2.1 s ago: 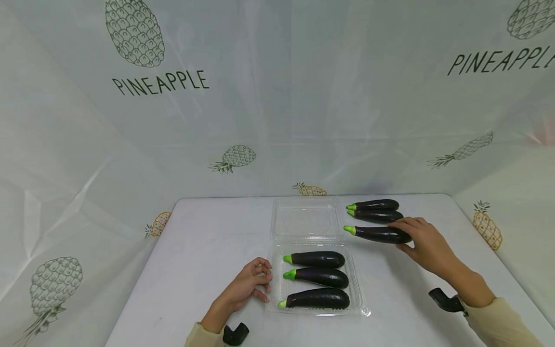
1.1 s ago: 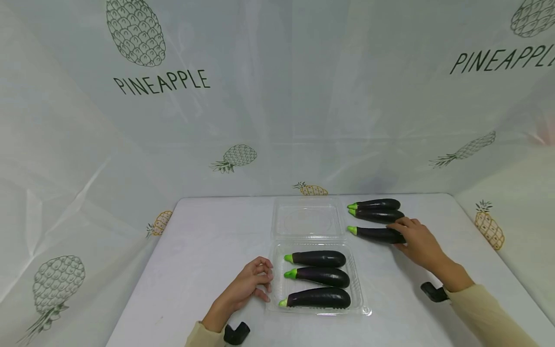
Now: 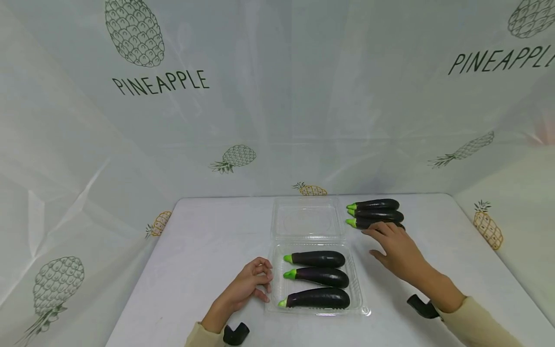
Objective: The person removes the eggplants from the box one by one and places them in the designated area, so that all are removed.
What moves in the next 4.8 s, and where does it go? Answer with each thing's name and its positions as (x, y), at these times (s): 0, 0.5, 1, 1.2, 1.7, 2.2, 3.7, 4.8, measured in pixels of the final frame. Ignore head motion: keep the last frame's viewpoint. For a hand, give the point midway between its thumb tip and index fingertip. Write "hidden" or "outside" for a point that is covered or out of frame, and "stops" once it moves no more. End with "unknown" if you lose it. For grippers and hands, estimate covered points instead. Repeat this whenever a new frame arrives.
dark purple eggplant: (316, 258) (316, 258) (316, 258) (316, 258) (315, 259) (315, 260) (340, 244) (385, 238)
right hand: (372, 246) (345, 261) (335, 264) (333, 264) (333, 265) (332, 260) (364, 246) (410, 245)

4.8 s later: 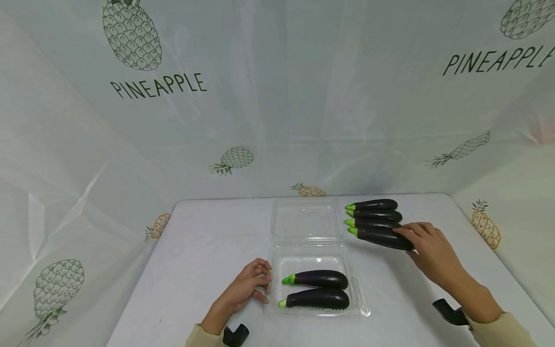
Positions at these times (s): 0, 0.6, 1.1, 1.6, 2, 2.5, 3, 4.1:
right hand: (408, 245) (405, 247) (401, 246) (399, 246) (377, 253) (344, 273) (336, 282) (335, 277)

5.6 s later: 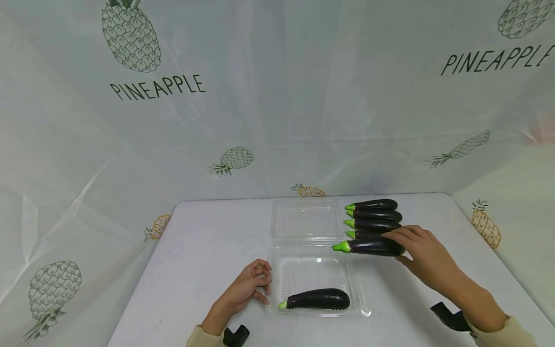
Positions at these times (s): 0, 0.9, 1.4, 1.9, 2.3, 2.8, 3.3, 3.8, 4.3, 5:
dark purple eggplant: (371, 247) (391, 248) (390, 251) (386, 255) stops
dark purple eggplant: (317, 298) (317, 298) (317, 298) (317, 298) (317, 298) (317, 298) (317, 298) (317, 298) (317, 298) (322, 288)
right hand: (396, 252) (415, 255) (413, 260) (410, 263) (407, 262) (376, 267) (346, 286) (336, 300) (335, 303) (340, 288)

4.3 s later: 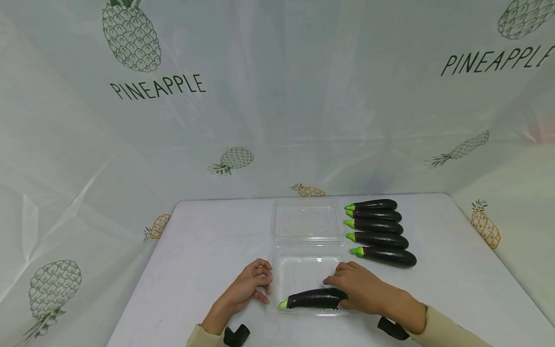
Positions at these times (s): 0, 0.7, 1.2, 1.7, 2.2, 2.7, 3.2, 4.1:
dark purple eggplant: (317, 298) (322, 287) (331, 275) (348, 264) (369, 257) (385, 256) (394, 258) (392, 270)
right hand: (335, 302) (340, 288) (351, 275) (371, 267) (392, 263) (409, 262) (419, 267) (417, 278)

